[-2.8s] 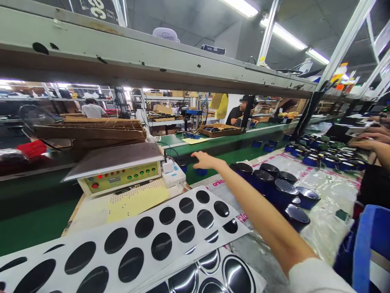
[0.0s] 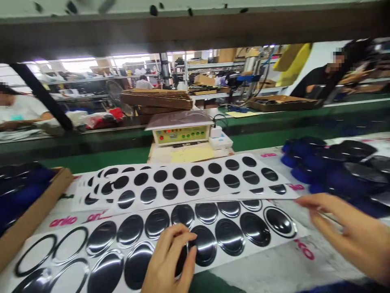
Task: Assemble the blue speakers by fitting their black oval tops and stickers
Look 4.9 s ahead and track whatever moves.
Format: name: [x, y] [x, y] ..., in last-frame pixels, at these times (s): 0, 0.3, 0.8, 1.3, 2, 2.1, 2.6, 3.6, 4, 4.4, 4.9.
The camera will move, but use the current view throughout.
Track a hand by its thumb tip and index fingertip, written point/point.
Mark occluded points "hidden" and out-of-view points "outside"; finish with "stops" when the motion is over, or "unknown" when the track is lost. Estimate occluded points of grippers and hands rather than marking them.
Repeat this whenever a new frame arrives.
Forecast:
bunch of black sticker rings: hidden hidden hidden [312, 243] [271, 222] [266, 215] [261, 213] [266, 219] [267, 239] [268, 236] [246, 221]
white sheet of black oval stickers: [161, 247] [163, 238] [183, 233] [184, 239] stops
left hand: [188, 246]/[191, 236] [215, 252]/[214, 227] [218, 263]/[222, 239] [321, 244]/[303, 223] [279, 213]/[280, 223] [273, 201]/[267, 213] [259, 206]/[266, 199] [261, 226]/[281, 214] [271, 248]/[270, 230] [268, 241]/[269, 236] [244, 212]/[254, 209]
right hand: [306, 210]/[296, 203] [256, 209]/[240, 201] [278, 212]/[282, 214] [305, 218]/[297, 219] [316, 237]/[300, 232] [315, 237]/[297, 230] [288, 228]/[276, 225] [285, 226]/[275, 220] [285, 225]/[277, 223] [286, 224]/[276, 223] [275, 221]/[262, 213]

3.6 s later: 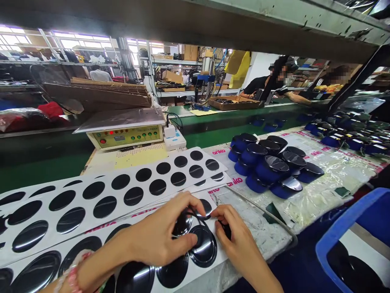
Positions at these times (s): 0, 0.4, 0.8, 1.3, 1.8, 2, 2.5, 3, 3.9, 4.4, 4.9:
bunch of black sticker rings: [191, 225] [203, 239] [203, 237] [180, 228] [185, 220] [184, 221] [129, 242] [168, 261] [155, 237] [154, 232] [154, 232]
left hand: [187, 234]/[204, 217] [205, 248]/[207, 229] [203, 241]/[203, 237] [182, 217]/[190, 213] [182, 212]/[190, 216] [181, 214]/[189, 217] [154, 217]/[147, 227] [172, 250]/[181, 248] [147, 227]/[168, 220] [142, 225]/[164, 216] [144, 225]/[161, 219]
right hand: [219, 222]/[211, 218] [219, 221]/[213, 221] [220, 220]/[212, 220] [209, 221]/[199, 214] [201, 221]/[193, 216] [201, 221]/[193, 218] [200, 224]/[187, 212] [201, 223]/[188, 211] [175, 234]/[164, 220] stops

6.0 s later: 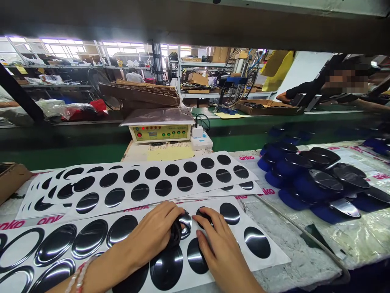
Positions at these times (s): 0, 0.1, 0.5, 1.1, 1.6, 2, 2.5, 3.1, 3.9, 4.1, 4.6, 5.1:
bunch of black sticker rings: [175, 232] [171, 234] [152, 220] [174, 252] [134, 217] [171, 273] [170, 273] [168, 273] [133, 267] [156, 274] [156, 280] [132, 282]
left hand: [165, 221]/[184, 217] [170, 221]/[172, 225] [153, 209]/[160, 204] [174, 230]/[180, 233] [131, 204]/[145, 207] [164, 256]/[181, 246] [174, 264]/[178, 243] [167, 263]/[179, 248] [145, 245]/[158, 242] [155, 251]/[175, 242] [151, 258]/[173, 256] unknown
right hand: [202, 231]/[192, 218] [201, 230]/[192, 217] [201, 230]/[192, 217] [202, 231]/[193, 218] [201, 231]/[192, 218] [200, 230]/[192, 217] [200, 231]/[192, 218] [200, 231]/[192, 218] [192, 237]/[185, 220] [185, 244]/[179, 226] [184, 245]/[178, 228] [181, 244]/[172, 228]

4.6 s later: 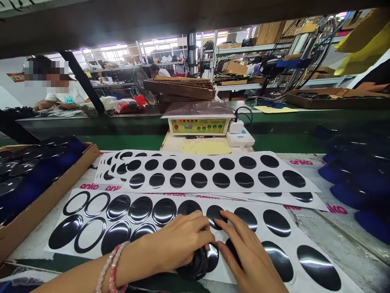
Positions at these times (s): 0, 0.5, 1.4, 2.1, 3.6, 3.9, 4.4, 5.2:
bunch of black sticker rings: [195, 262] [176, 256] [136, 243] [169, 252] [162, 219] [161, 219] [162, 216] [150, 229]
right hand: [221, 240]/[215, 222] [218, 238]/[209, 220] [206, 237]/[198, 219] [191, 241]/[186, 222] [176, 246]/[174, 224] stops

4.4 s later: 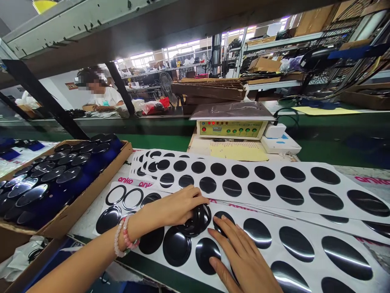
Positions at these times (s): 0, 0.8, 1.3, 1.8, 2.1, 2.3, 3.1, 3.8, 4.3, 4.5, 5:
bunch of black sticker rings: [196, 221] [184, 232] [184, 231] [184, 237] [185, 229] [170, 233] [170, 220] [170, 211] [166, 215] [168, 213] [157, 229]
left hand: [187, 208]/[211, 205] [197, 215]/[206, 213] [197, 216]/[202, 215] [192, 213]/[203, 212] [193, 214]/[196, 214] [177, 204]/[167, 215] unknown
right hand: [213, 256]/[207, 231] [213, 257]/[207, 231] [213, 258]/[207, 231] [213, 257]/[207, 231] [213, 257]/[207, 231] [213, 257]/[209, 231] [193, 253]/[191, 225] [181, 247]/[180, 221] stops

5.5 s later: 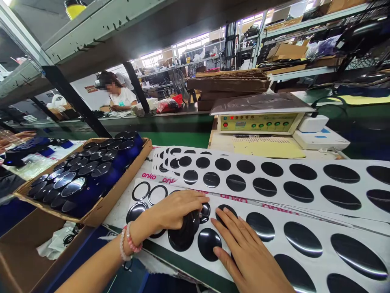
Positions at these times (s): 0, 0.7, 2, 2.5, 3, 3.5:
bunch of black sticker rings: [185, 229] [160, 233] [175, 202] [115, 212] [150, 228] [115, 236]
left hand: [193, 213]/[207, 215] [172, 207]/[178, 198] [175, 194]/[192, 195] [132, 197]/[125, 200] [143, 216]/[165, 212] [102, 229]/[126, 211]
right hand: [214, 246]/[209, 220] [220, 252]/[212, 223] [200, 221]/[191, 221] [201, 222]/[192, 222] [179, 212]/[172, 211] [179, 211]/[170, 208]

